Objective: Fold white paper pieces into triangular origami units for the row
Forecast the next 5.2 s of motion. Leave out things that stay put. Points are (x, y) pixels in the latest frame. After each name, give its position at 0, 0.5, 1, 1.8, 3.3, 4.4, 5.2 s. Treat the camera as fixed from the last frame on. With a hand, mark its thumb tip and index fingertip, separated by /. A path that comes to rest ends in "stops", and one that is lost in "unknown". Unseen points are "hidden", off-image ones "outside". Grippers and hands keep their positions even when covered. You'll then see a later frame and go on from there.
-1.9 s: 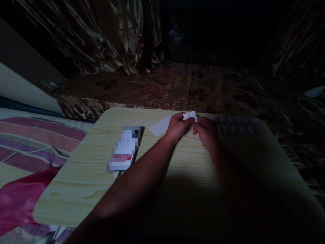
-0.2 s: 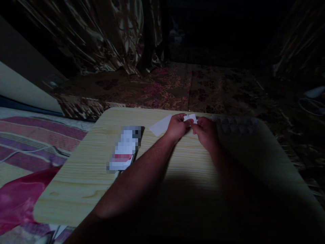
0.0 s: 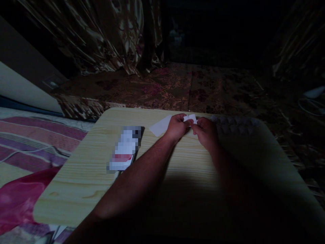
small folded white paper: (190, 119) (192, 116) (194, 118) (197, 118) (196, 114) (193, 117) (193, 120)
left hand: (197, 120)/(190, 123) (196, 119)/(191, 117) (193, 118)/(190, 115) (197, 119)/(191, 121) (196, 119)/(192, 120) (188, 118)/(189, 115) (193, 120)/(191, 112)
right hand: (192, 124)/(195, 130) (194, 122)/(197, 128) (194, 123)/(195, 127) (196, 121)/(196, 124) (197, 118)/(199, 125) (202, 114)/(198, 121) (195, 120)/(197, 120)

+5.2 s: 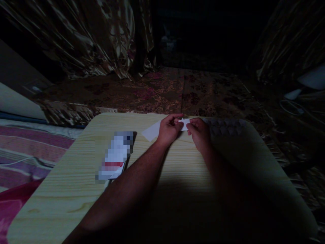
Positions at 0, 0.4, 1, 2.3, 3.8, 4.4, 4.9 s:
left hand: (184, 124)/(183, 116) (184, 124)/(182, 120) (184, 125)/(182, 123) (186, 124)/(181, 120) (187, 125)/(182, 121) (187, 125)/(181, 120) (188, 125)/(181, 118)

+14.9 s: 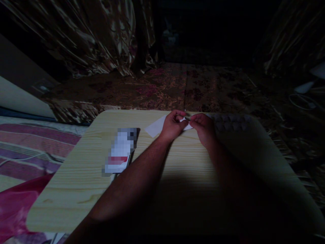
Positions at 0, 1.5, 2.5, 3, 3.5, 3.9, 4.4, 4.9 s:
left hand: (189, 122)/(185, 116) (187, 121)/(183, 115) (189, 124)/(186, 117) (189, 123)/(185, 117) (190, 125)/(187, 119) (189, 124)/(188, 122) stops

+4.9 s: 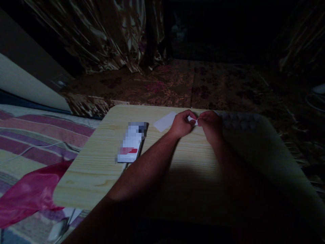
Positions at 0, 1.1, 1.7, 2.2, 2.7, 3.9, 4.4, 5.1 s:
left hand: (195, 122)/(195, 120) (197, 116)/(193, 114) (198, 118)/(193, 113) (193, 114)/(190, 110) (195, 118)/(195, 113) (195, 116)/(193, 114) stops

